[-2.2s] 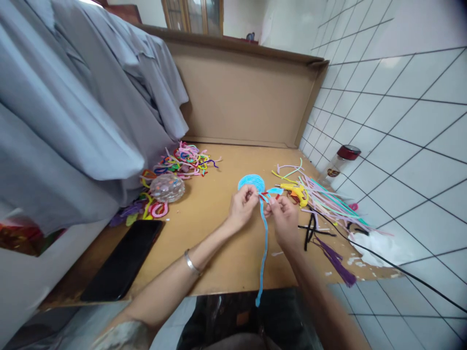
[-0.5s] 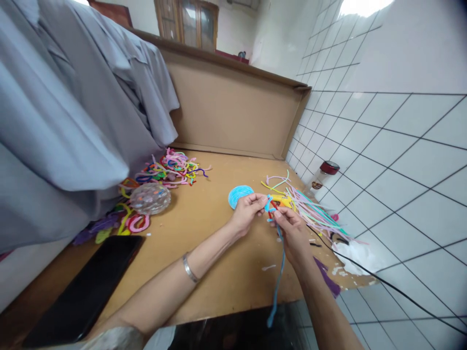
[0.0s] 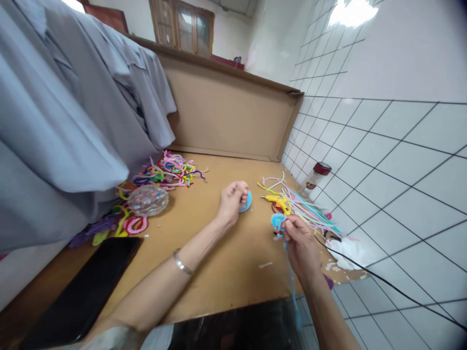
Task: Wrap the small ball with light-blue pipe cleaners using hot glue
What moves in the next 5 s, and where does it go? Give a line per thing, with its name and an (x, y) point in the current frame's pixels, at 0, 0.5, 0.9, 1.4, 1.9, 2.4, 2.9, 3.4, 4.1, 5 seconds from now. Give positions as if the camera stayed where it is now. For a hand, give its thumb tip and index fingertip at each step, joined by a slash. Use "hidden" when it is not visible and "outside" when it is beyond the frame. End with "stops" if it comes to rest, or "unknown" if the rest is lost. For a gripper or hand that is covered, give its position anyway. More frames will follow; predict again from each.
long light-blue pipe cleaner: (293, 282) (281, 274) (264, 252) (248, 269) (250, 275) (274, 281) (287, 271) (293, 285) (321, 269) (223, 252)
light-blue pipe cleaner: (277, 222) (267, 208) (250, 197) (257, 203) (264, 222) (260, 236) (265, 235) (259, 242) (253, 228) (261, 222)
short red pipe cleaner: (282, 227) (266, 216) (256, 209) (268, 213) (272, 223) (274, 220) (275, 217) (267, 225) (265, 216) (252, 210)
left hand: (261, 191)/(257, 202) (264, 205)/(267, 206) (249, 193)/(252, 198) (255, 196)/(252, 199) (262, 206)/(263, 206) (265, 213)/(263, 220) (268, 215)/(267, 219) (274, 218)/(271, 217) (263, 207)/(257, 217) (257, 220)/(248, 218)
right hand: (280, 217)/(277, 224) (265, 207)/(264, 218) (258, 212)/(256, 215) (273, 207)/(275, 214) (276, 211)/(279, 220) (268, 219)/(271, 227) (286, 212)/(287, 216) (288, 213)/(288, 216) (267, 216)/(267, 224) (265, 214)/(265, 220)

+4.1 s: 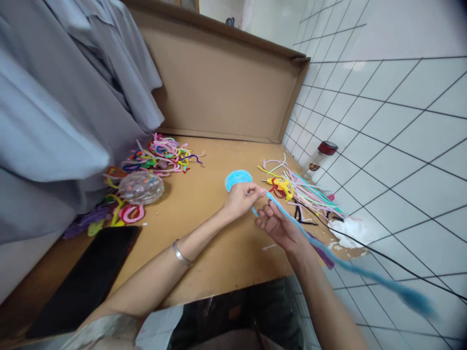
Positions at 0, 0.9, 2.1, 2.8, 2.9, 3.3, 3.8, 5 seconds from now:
long light-blue pipe cleaner: (328, 253) (224, 237) (266, 270) (189, 248) (187, 245) (195, 231) (209, 224) (203, 250)
light-blue pipe cleaner: (256, 213) (263, 206) (252, 208) (219, 204) (215, 205) (210, 181) hidden (228, 211)
short red pipe cleaner: (268, 200) (254, 194) (240, 162) (190, 178) (187, 177) (190, 159) (196, 153) hidden
left hand: (266, 191)/(260, 201) (259, 204)/(250, 202) (237, 158)/(235, 171) (176, 141)/(180, 156) (170, 143)/(175, 157) (191, 154)/(191, 164) (216, 173)/(209, 176) (225, 183)/(225, 190)
right hand: (271, 201)/(271, 208) (268, 197)/(268, 204) (255, 211)/(254, 221) (222, 174)/(220, 172) (204, 183)/(208, 178) (207, 180)/(202, 184) (215, 171)/(213, 176) (224, 188)/(229, 192)

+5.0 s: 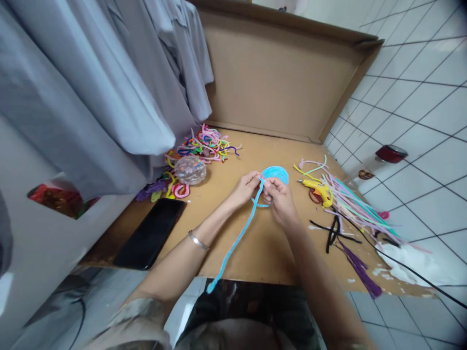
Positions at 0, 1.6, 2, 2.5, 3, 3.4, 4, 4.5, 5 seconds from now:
long light-blue pipe cleaner: (240, 236) (246, 168) (214, 157) (231, 164) (235, 166) stops
light-blue pipe cleaner: (263, 205) (255, 215) (245, 222) (246, 223) (248, 211) (244, 215) (249, 231) (244, 220) (246, 220)
short red pipe cleaner: hidden (251, 193) (234, 197) (236, 195) (238, 195) (228, 174) stops
left hand: (263, 177)/(261, 185) (256, 170)/(256, 180) (231, 159)/(229, 167) (231, 171)/(229, 178) (237, 197)/(232, 198) (233, 166)/(227, 170) (230, 164)/(231, 168) (236, 166)/(236, 162) (260, 181)/(256, 182)

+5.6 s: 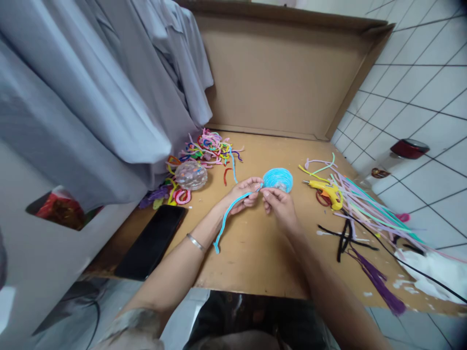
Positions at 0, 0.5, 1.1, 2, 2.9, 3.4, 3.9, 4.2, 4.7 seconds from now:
light-blue pipe cleaner: (228, 211) (237, 221) (259, 216) (262, 214) (259, 201) (261, 199) (264, 199) (269, 197) (271, 196)
left hand: (262, 186)/(261, 185) (269, 198)/(266, 193) (272, 190)/(266, 200) (276, 194)/(272, 205) (276, 197)/(270, 207) (271, 198)/(270, 207) (270, 196)/(270, 206) (270, 194)/(271, 205) (271, 198)/(270, 208)
right hand: (262, 192)/(261, 193) (266, 194)/(267, 197) (275, 191)/(276, 195) (286, 185)/(279, 193) (272, 195)/(274, 197) stops

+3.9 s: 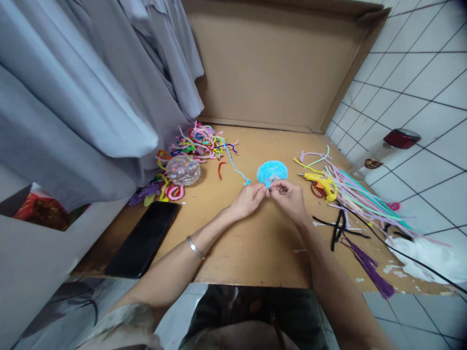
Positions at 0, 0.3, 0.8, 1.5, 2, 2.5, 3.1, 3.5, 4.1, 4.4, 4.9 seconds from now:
light-blue pipe cleaner: (258, 193) (263, 190) (265, 189) (281, 184) (242, 164) (246, 165) (245, 171) (256, 187) (250, 195) (247, 203) (265, 221)
left hand: (264, 189)/(265, 199) (265, 187)/(266, 198) (266, 191)/(264, 201) (269, 188)/(268, 195) (244, 166)/(247, 170) (249, 168)/(252, 171) (247, 169)/(250, 171) (239, 168)/(243, 168) (224, 165)/(226, 163) (235, 168)/(239, 163) (260, 182)/(267, 171)
right hand: (271, 189)/(270, 190) (269, 186)/(268, 190) (268, 189)/(268, 193) (317, 175)/(315, 178) (279, 182)/(276, 187) (254, 198)/(246, 193) (269, 189)/(271, 194) (289, 178)/(291, 183) (277, 180)/(279, 188) (271, 204)/(258, 212) (270, 187)/(264, 180)

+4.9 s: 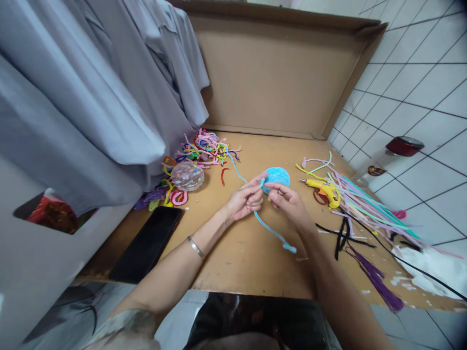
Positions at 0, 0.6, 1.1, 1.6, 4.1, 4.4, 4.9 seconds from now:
long light-blue pipe cleaner: (236, 169) (236, 169) (236, 169) (236, 170) (309, 208) (313, 162) (226, 173)
light-blue pipe cleaner: (268, 227) (299, 214) (296, 222) (285, 214) (291, 214) stops
left hand: (262, 188)/(270, 178) (298, 234)/(305, 236) (291, 234)/(281, 250) (247, 189)/(252, 182) (281, 232)/(273, 235) (280, 204)/(277, 206) (264, 184)/(264, 186)
right hand: (272, 194)/(266, 187) (325, 176)/(322, 185) (303, 186)/(300, 184) (300, 186)/(294, 184) (344, 180)/(337, 191) (340, 175)/(324, 178) (269, 192)/(266, 193)

